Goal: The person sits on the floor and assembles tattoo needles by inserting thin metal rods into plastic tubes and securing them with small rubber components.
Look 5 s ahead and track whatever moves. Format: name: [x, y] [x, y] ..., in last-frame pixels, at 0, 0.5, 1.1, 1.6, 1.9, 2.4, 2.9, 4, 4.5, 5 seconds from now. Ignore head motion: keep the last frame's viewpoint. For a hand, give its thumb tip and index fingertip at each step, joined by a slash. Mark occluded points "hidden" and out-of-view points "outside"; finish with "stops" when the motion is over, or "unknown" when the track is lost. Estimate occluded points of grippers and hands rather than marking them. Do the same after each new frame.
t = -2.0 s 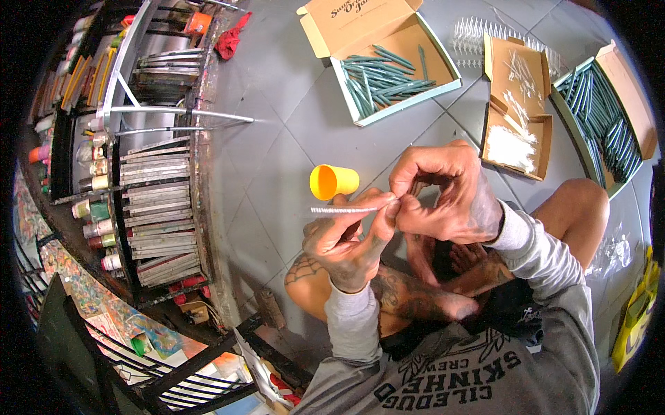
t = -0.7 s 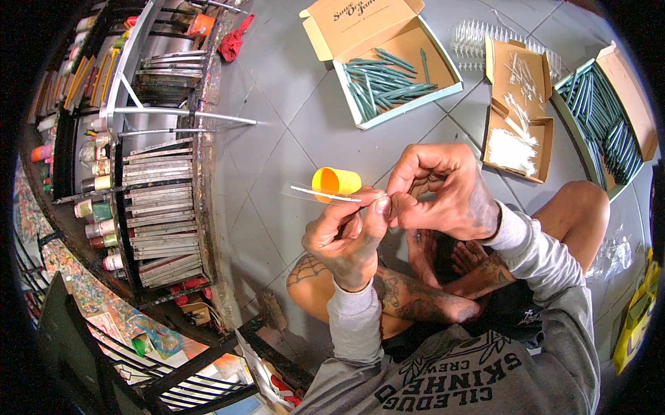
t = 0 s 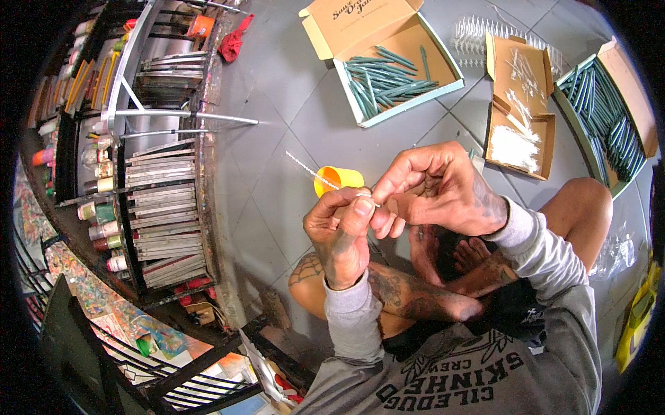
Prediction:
clear sticker strip with white lettering: [326, 182] [327, 180] [321, 186] [332, 186] [374, 214] [334, 256] [287, 342] [285, 352] [293, 354] [294, 367]
wooden toothpick: hidden hidden hidden [489, 202] [480, 220] [453, 266] [393, 342] stops
left hand: [360, 208]/[358, 194] [360, 204]/[359, 191] [363, 200]/[355, 190] [376, 210]/[366, 191] [427, 223]/[419, 203] [391, 270]/[378, 249] [349, 344]/[337, 315] [343, 338]/[331, 326] [345, 335]/[332, 325] [346, 341]/[331, 330]
right hand: [390, 208]/[378, 200] [391, 201]/[382, 197] [388, 203]/[382, 195] [499, 171]/[500, 169] [487, 196]/[491, 188] [478, 190]/[477, 188] [388, 358]/[394, 347] [386, 364]/[385, 351] stops

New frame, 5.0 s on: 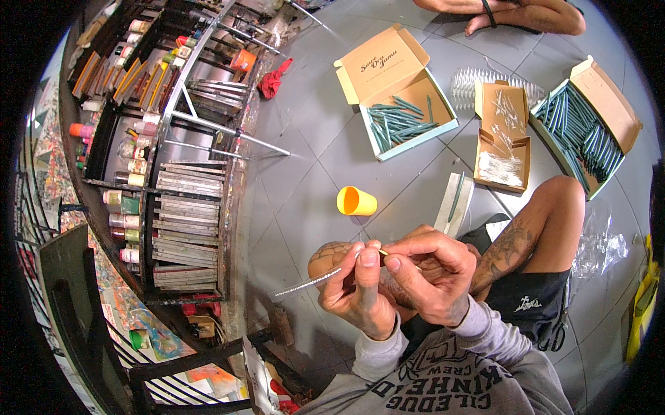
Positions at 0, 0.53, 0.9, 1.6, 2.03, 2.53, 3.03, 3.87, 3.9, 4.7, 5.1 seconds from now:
clear sticker strip with white lettering: [318, 280] [318, 279] [324, 291] [323, 291] [326, 294] [319, 288] [322, 295] [324, 295] [324, 295] [321, 276] [336, 273]
left hand: [362, 256]/[351, 246] [362, 258]/[350, 247] [365, 260]/[354, 249] [364, 263]/[352, 250] [365, 267]/[348, 247] [366, 272]/[351, 249] [366, 273]/[351, 252] [361, 267]/[349, 252] [361, 267]/[349, 252] [363, 262]/[349, 245] [384, 264]/[374, 251]
right hand: [390, 264]/[390, 252] [392, 263]/[392, 252] [390, 266]/[389, 253] [391, 266]/[391, 252] [390, 266]/[392, 253] [386, 273]/[392, 257] [383, 273]/[390, 259] [384, 273]/[386, 258] [385, 273]/[385, 258] [389, 269]/[385, 256] [403, 268]/[401, 257]

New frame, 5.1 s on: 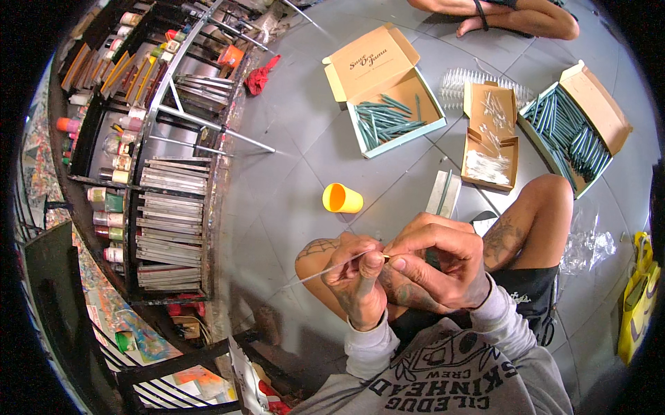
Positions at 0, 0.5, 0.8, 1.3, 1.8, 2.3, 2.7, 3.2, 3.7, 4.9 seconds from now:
clear sticker strip with white lettering: [327, 270] [339, 261] [342, 253] [386, 253] [392, 261] [392, 253] [421, 227] [447, 217] [438, 239] [439, 227]
wooden toothpick: [392, 257] [398, 253] [408, 252] [429, 247] [409, 260] [407, 251] hidden hidden hidden hidden
left hand: [377, 259]/[365, 246] [381, 254]/[378, 243] [384, 255]/[384, 245] [365, 265]/[351, 247] [381, 269]/[381, 259] [387, 254]/[387, 250] [420, 214]/[414, 210] [431, 220]/[428, 217] [434, 229]/[433, 220] [430, 221]/[428, 211]
right hand: [397, 263]/[394, 252] [402, 260]/[400, 247] [404, 262]/[402, 246] [419, 254]/[419, 248] [416, 267]/[410, 258] [410, 254]/[411, 255] [470, 213]/[472, 208] [452, 204]/[451, 195] [453, 225]/[450, 213] [452, 224]/[460, 217]

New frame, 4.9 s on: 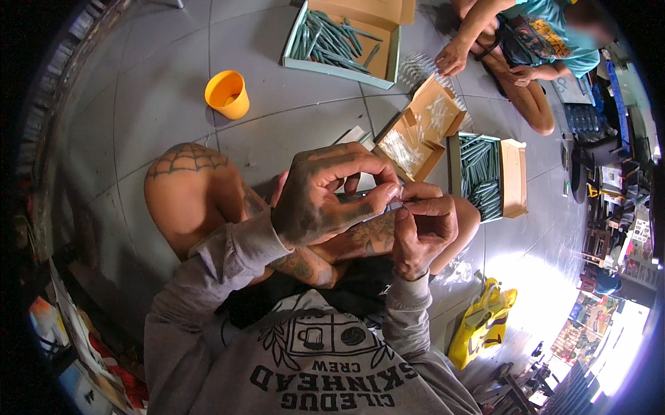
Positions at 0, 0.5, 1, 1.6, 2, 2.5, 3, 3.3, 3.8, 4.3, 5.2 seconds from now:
clear sticker strip with white lettering: [387, 205] [368, 214] [371, 206] [381, 197] [388, 182] [369, 161] [353, 153] [352, 148] [342, 148] [347, 152] [330, 149]
flat white holder block: [353, 143] [353, 143] [353, 143] [353, 143] [353, 143] [330, 144] [344, 154] stops
dark green pen: [361, 140] [361, 140] [361, 140] [361, 140] [361, 140] [329, 132] [337, 141] [333, 152] stops
left hand: [388, 195]/[389, 182] [385, 190]/[381, 172] [376, 182]/[369, 168] [369, 200]/[371, 187] [354, 166]/[332, 121] [347, 145]/[304, 126] [340, 152]/[312, 121] [336, 166]/[296, 149] [279, 123]/[276, 124] [320, 157]/[312, 148] [321, 148]/[320, 147]
right hand: [399, 208]/[411, 205] [388, 205]/[402, 197] [383, 207]/[386, 191] [368, 216]/[372, 204] [407, 176]/[403, 173] [381, 154]/[380, 152] [359, 139]/[359, 139] [354, 141]/[354, 140] [348, 147]/[344, 147] [356, 148]/[353, 146] [340, 150]/[336, 150]

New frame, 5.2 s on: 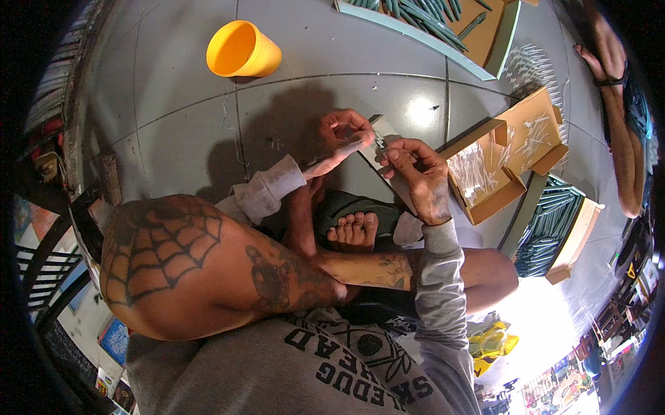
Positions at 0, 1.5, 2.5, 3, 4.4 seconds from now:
left hand: [368, 139]/[369, 135] [365, 139]/[357, 139] stops
right hand: [393, 152]/[388, 146] [386, 154]/[391, 154] [385, 153]/[392, 158] stops

